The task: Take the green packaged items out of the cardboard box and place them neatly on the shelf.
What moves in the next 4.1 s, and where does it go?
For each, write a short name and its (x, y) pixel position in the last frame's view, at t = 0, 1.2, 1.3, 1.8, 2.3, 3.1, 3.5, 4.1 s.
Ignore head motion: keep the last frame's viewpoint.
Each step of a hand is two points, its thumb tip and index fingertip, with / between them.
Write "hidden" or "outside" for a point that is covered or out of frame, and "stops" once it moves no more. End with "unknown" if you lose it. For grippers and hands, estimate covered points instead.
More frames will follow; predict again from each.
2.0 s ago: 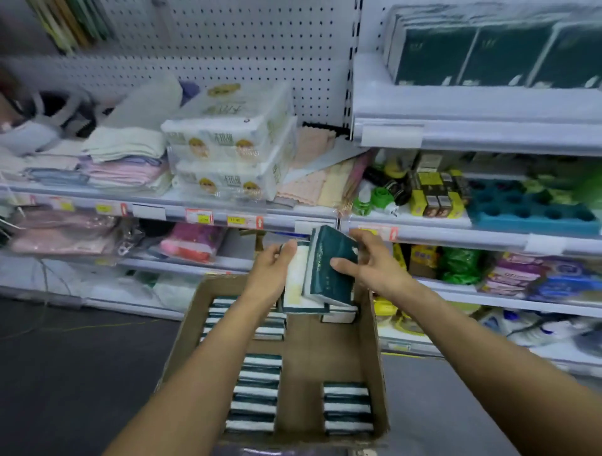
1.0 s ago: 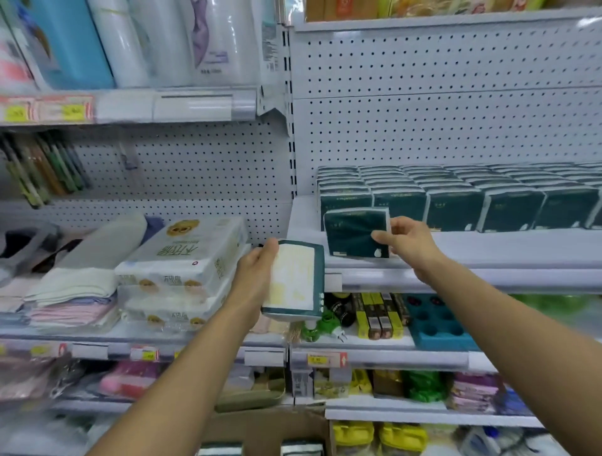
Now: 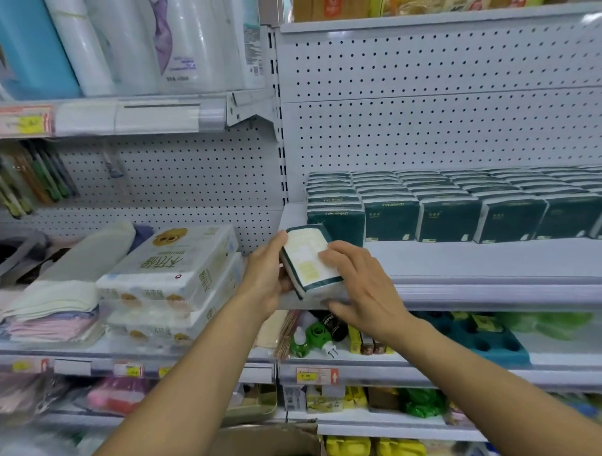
green tissue pack: (311, 261) (405, 238) (396, 236) (385, 228) (390, 225) stops
left hand: (285, 232)/(299, 243) (334, 236)/(331, 208) (334, 241)/(330, 211) (332, 240)/(330, 213) (343, 259)/(328, 211) outside outside outside
right hand: (332, 301)/(323, 258) (420, 233)/(425, 218) (406, 238)/(414, 215) (400, 232)/(403, 210) (379, 249)/(389, 212) outside outside outside

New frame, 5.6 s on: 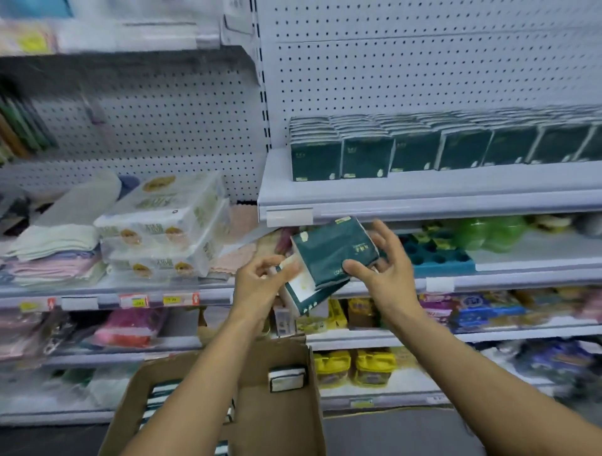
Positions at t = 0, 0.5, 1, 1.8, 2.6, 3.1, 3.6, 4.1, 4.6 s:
green tissue pack: (335, 250) (431, 145) (432, 162) (417, 154) (423, 152) stops
green tissue pack: (306, 287) (376, 194) (379, 184) (378, 180) (434, 154) (496, 151) (476, 152) stops
left hand: (298, 265)/(287, 262) (356, 173)/(346, 173) (365, 159)/(352, 158) (362, 157)/(355, 157) (403, 141)/(405, 156) (490, 142)/(485, 130) (416, 156)/(419, 129) (419, 156)/(420, 129) (454, 185)/(439, 150)
right hand: (345, 262)/(368, 221) (439, 127)/(454, 112) (427, 165)/(425, 138) (420, 160)/(418, 138) (457, 155)/(452, 153) (494, 153)/(501, 133) (485, 151)/(499, 145) (482, 151)/(499, 134) (488, 174)/(493, 143)

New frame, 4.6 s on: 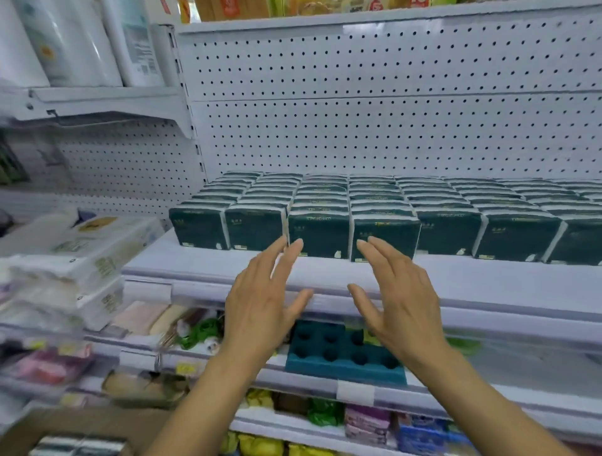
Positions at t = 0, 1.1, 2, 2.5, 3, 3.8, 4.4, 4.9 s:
green tissue pack: hidden outside outside outside outside outside (509, 262) (457, 246)
green tissue pack: hidden outside outside outside outside (336, 455) (384, 286) (394, 267)
left hand: (311, 290)/(296, 242) outside outside outside (87, 454)/(96, 448) (325, 412)/(333, 416) (366, 259)/(376, 265) (382, 246)/(388, 256)
right hand: (354, 282)/(364, 242) outside outside outside outside/(152, 454) outside (515, 275)/(537, 269) (472, 252)/(479, 255)

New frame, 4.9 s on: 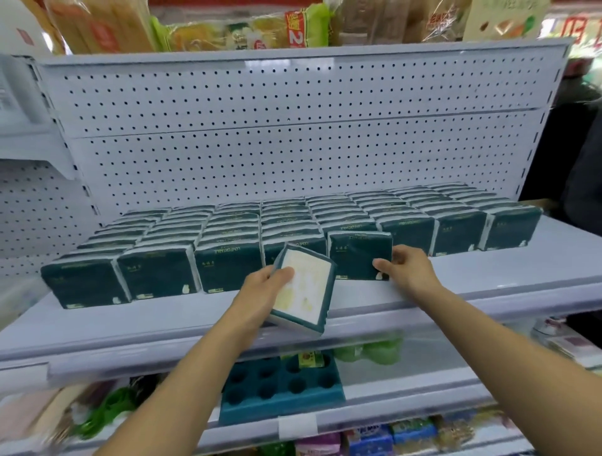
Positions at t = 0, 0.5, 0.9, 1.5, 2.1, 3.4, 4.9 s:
green tissue pack: (302, 287) (328, 273) (394, 235) (432, 241) (414, 246) (412, 240) (412, 240)
left hand: (290, 268)/(298, 276) (316, 255)/(321, 262) (354, 228)/(357, 237) (359, 243)/(350, 217) (351, 259)/(353, 217) (310, 418)/(273, 359) outside
right hand: (373, 258)/(379, 260) (374, 282)/(366, 235) (411, 241)/(408, 230) (441, 258)/(449, 247) (423, 256)/(448, 245) (350, 397)/(334, 346) outside

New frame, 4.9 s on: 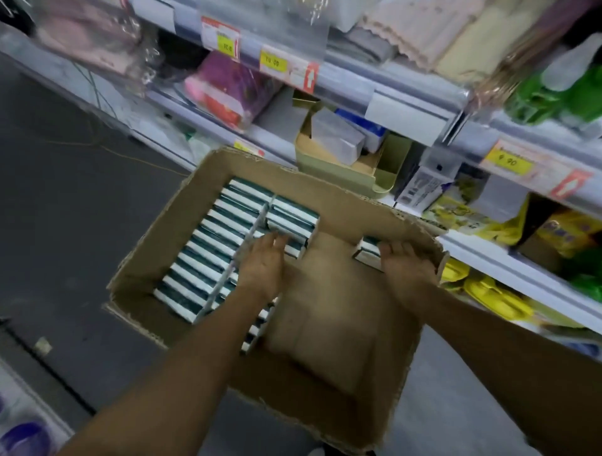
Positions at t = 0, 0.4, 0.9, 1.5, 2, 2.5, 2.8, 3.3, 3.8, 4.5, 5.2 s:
green tissue pack: (371, 253) (365, 257) (366, 325) hidden hidden hidden hidden hidden hidden hidden hidden
green tissue pack: (282, 246) (283, 246) (307, 305) outside hidden hidden hidden hidden hidden hidden hidden
left hand: (283, 266)/(287, 232) (277, 251)/(291, 230) (298, 292)/(292, 269) unknown
right hand: (390, 266)/(384, 239) (380, 261)/(381, 249) (356, 319)/(390, 306) unknown

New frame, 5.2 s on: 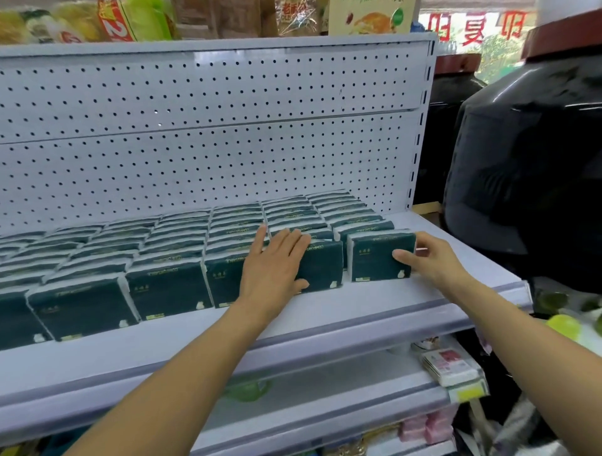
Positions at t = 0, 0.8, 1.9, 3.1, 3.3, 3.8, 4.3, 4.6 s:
left hand: (313, 274)/(308, 227) (314, 284)/(296, 237) unknown
right hand: (395, 251)/(396, 241) (377, 261)/(385, 227) outside outside outside outside outside outside

